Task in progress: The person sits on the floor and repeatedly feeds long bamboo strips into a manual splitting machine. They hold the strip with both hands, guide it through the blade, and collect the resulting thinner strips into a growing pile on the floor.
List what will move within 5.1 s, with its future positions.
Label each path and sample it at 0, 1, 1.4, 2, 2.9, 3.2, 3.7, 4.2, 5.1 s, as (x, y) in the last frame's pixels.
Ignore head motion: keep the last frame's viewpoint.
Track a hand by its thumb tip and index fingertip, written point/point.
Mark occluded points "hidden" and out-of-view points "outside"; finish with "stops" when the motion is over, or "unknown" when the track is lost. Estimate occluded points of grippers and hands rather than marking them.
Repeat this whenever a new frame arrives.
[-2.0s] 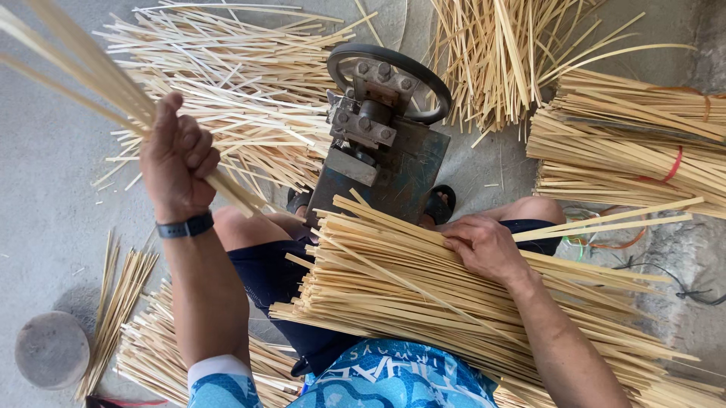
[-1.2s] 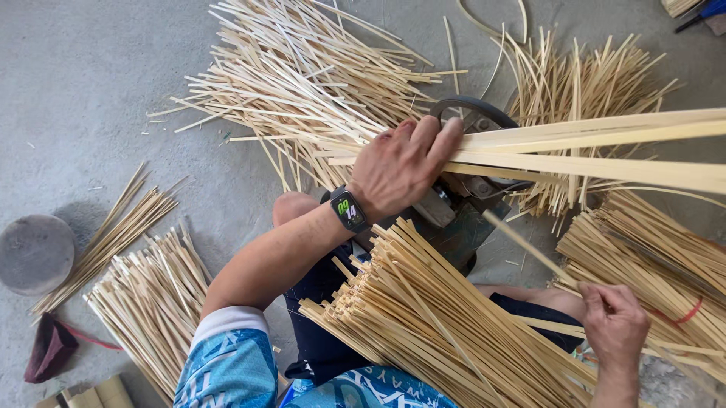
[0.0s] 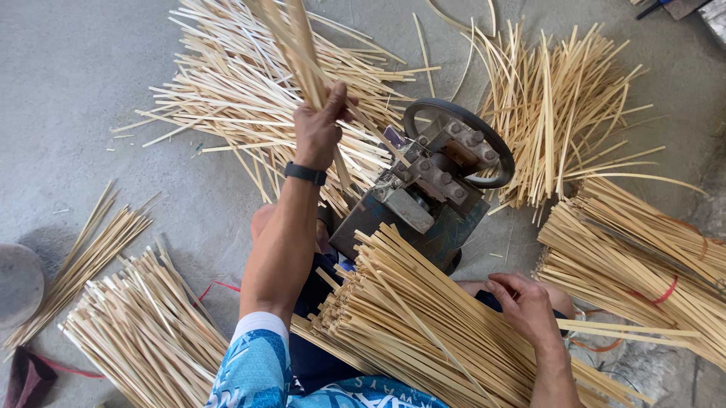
bunch of thin split bamboo strips: (309, 74) (298, 65) (304, 84) (314, 84) (315, 92) (321, 103) (322, 108) stops
single flat bamboo strip: hidden (496, 222) (475, 204) hidden hidden hidden hidden hidden hidden
single flat bamboo strip: hidden hidden hidden hidden (578, 305) (524, 260) (464, 206) hidden hidden
single flat bamboo strip: hidden hidden hidden hidden hidden hidden hidden (507, 316) (578, 311)
left hand: (342, 86)/(348, 93) (327, 79)/(347, 92) (344, 109)/(351, 129) (350, 108)/(358, 124) (351, 118)/(352, 126) (353, 122)/(354, 130) stops
right hand: (491, 283)/(491, 275) (509, 217)/(511, 213) (498, 224)/(499, 221) (501, 238)/(501, 234) (555, 292)/(562, 283) (508, 266)/(514, 252) (515, 290)/(516, 284) (496, 316)/(493, 313) (557, 300)/(558, 293)

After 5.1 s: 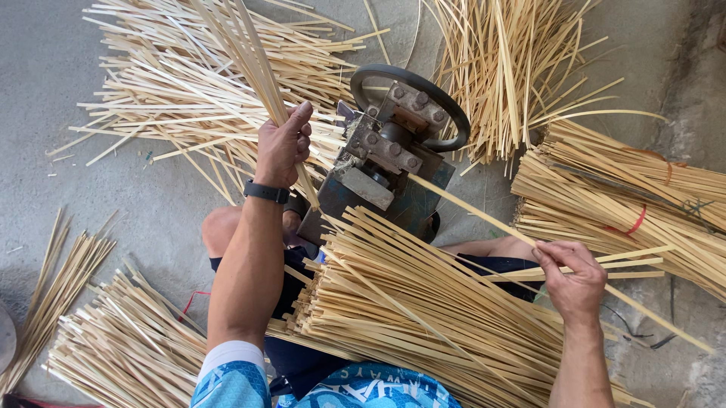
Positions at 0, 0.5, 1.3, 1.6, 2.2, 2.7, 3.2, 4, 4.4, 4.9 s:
single flat bamboo strip: (556, 261) (507, 231) (436, 181) hidden hidden hidden hidden hidden hidden hidden
single flat bamboo strip: hidden hidden hidden hidden hidden hidden hidden hidden (505, 281) (562, 264)
right hand: (535, 252)/(536, 245) (490, 235)/(495, 219) (475, 260)/(477, 247) (474, 269)/(472, 260) (481, 267)/(479, 263) (486, 286)/(480, 281) (475, 311)/(486, 307) (468, 291)/(483, 266) (481, 278)/(488, 268) (516, 242)/(522, 230)

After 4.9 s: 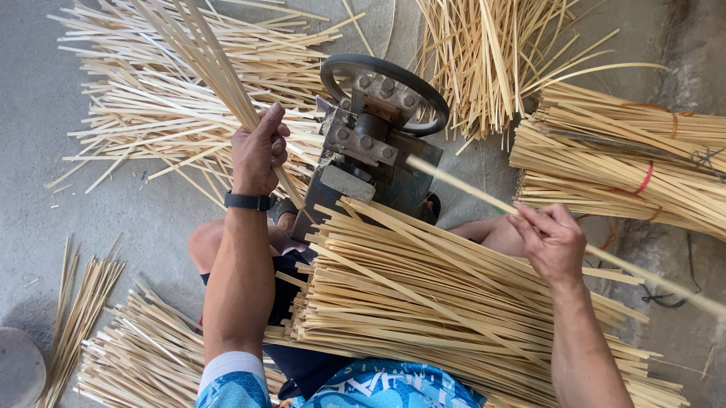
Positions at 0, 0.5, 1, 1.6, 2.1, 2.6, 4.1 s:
bunch of thin split bamboo strips: (235, 96) (248, 93) (248, 90) (230, 93) (242, 96) (149, 93) (117, 138)
single flat bamboo strip: (561, 236) (435, 182) (296, 115) hidden hidden hidden hidden
single flat bamboo strip: hidden hidden (486, 260) (545, 224) (330, 130) (211, 136) hidden
left hand: (276, 107)/(278, 113) (292, 107)/(296, 113) (283, 98)/(297, 101) (268, 94)/(273, 104) (276, 95)/(287, 103) (184, 76)/(213, 77) (138, 128)/(167, 128)
right hand: (512, 218)/(517, 205) (460, 200)/(461, 187) (463, 262)/(462, 255) (474, 200)/(476, 192) (474, 219)/(479, 205) (450, 240)/(449, 225) (459, 248)/(460, 239)

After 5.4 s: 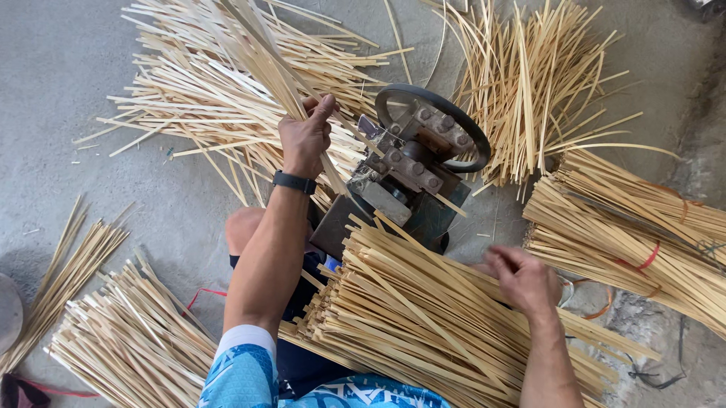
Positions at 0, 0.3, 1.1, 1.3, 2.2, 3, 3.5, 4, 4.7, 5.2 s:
bunch of thin split bamboo strips: (286, 91) (242, 75) (564, 204) (539, 130) (299, 87) (242, 88) (284, 89) (286, 89) (266, 87) (310, 90)
single flat bamboo strip: (357, 133) (295, 85) hidden hidden hidden hidden hidden hidden hidden hidden
single flat bamboo strip: hidden hidden (575, 234) (624, 297) (443, 195) hidden hidden hidden hidden hidden
single flat bamboo strip: hidden hidden hidden hidden hidden (558, 272) (450, 195) (343, 113) hidden hidden
single flat bamboo strip: hidden hidden hidden hidden hidden hidden hidden (507, 278) (572, 276) (445, 195)
left hand: (329, 98)/(331, 102) (278, 58)/(289, 61) (520, 256)/(528, 248) (496, 223)/(521, 219) (343, 104)/(341, 102) (272, 79)/(290, 87) (337, 107)/(332, 107) (325, 97)/(333, 99) (299, 88)/(305, 108) (346, 103)/(355, 118)
right hand: (485, 262)/(487, 257) (468, 267)/(469, 254) (698, 217)/(671, 215) (699, 239)/(667, 245) (513, 243)/(518, 241) (540, 265)/(540, 255) (491, 232)/(491, 221) (480, 281)/(479, 272) (553, 269)/(553, 260) (501, 253)/(509, 238)

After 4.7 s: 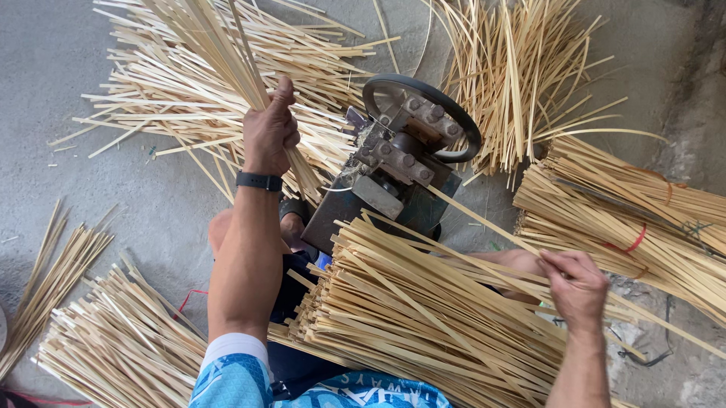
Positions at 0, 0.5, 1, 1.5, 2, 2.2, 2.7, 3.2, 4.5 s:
bunch of thin split bamboo strips: (247, 82) (294, 84) (244, 75) (277, 85) (281, 87) (243, 75) (218, 79) (265, 83) (445, 42)
single flat bamboo strip: (561, 266) (435, 189) hidden hidden hidden hidden hidden hidden hidden
single flat bamboo strip: hidden hidden (539, 266) (453, 202) (330, 112) hidden hidden hidden hidden
single flat bamboo strip: hidden hidden hidden hidden hidden (513, 275) (553, 263) (450, 197) hidden
left hand: (282, 82)/(289, 103) (331, 97)/(341, 113) (271, 75)/(293, 85) (328, 105)/(324, 107) (318, 93)/(326, 101) (281, 75)/(290, 82) (251, 70)/(265, 69) (314, 98)/(309, 103) (396, 160)/(412, 157)
right hand: (542, 260)/(543, 251) (491, 246)/(499, 230) (524, 268)/(519, 260) (495, 235)/(496, 222) (478, 272)/(476, 266) (497, 269)/(496, 265) (536, 264)/(539, 253) (488, 231)/(492, 216) (503, 223)/(505, 211)

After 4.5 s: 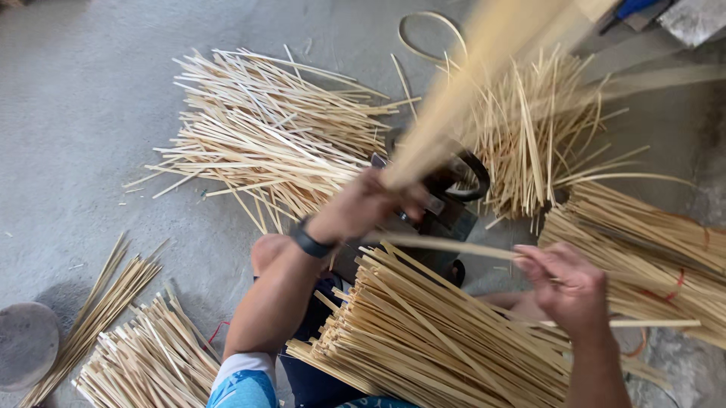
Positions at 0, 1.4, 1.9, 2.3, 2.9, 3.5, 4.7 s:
bunch of thin split bamboo strips: (454, 102) (311, 134) (314, 130) (318, 128) (341, 115) (311, 127) (285, 121)
single flat bamboo strip: (522, 257) (468, 235) hidden hidden hidden hidden hidden
single flat bamboo strip: hidden hidden (580, 306) (479, 242) (381, 159) hidden hidden
left hand: (413, 198)/(428, 195) (343, 143)/(342, 147) (347, 143)/(347, 148) (358, 149)/(356, 149) (367, 137)/(380, 147) (341, 131)/(346, 140) (320, 144)/(296, 136)
right hand: (518, 260)/(519, 248) (492, 297)/(496, 288) (546, 294)/(543, 283) (505, 269)/(503, 255) unknown

